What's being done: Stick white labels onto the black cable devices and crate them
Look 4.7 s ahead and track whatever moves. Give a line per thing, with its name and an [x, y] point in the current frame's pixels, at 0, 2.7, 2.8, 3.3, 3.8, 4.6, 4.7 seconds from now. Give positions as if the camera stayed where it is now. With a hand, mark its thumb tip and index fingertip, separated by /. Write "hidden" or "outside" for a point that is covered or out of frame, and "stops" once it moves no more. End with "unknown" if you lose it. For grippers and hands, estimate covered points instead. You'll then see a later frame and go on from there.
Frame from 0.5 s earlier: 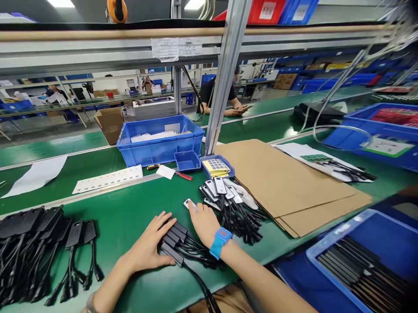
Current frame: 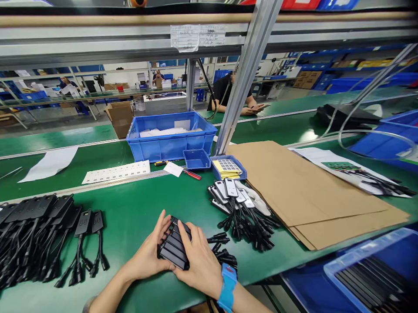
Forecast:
first bunch of labelled black cable devices: [176, 245] hidden outside hidden hidden hidden hidden
second bunch of labelled black cable devices: [219, 197] [219, 197] [219, 197] [212, 192] [194, 222] [196, 235] [195, 235]

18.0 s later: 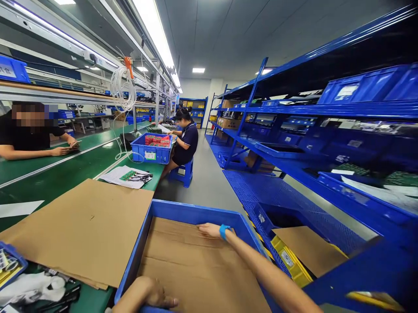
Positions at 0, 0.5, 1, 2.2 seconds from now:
brown cardboard sheet: [193, 268] [188, 289] outside outside
left hand: [184, 305]/[172, 308] [170, 304]/[165, 300] outside outside

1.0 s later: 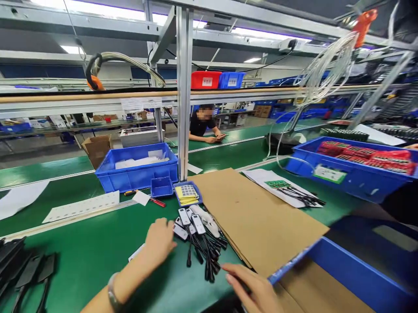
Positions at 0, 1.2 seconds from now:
third bunch of labelled black cable devices: [139, 253] [166, 256]
left hand: [175, 250]/[174, 233] [165, 264]/[172, 253]
right hand: [217, 268]/[208, 266] [206, 236]/[206, 234]

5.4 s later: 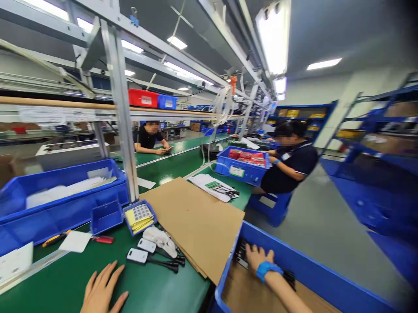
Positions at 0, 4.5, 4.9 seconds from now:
right hand: [244, 254]/[243, 243] outside outside

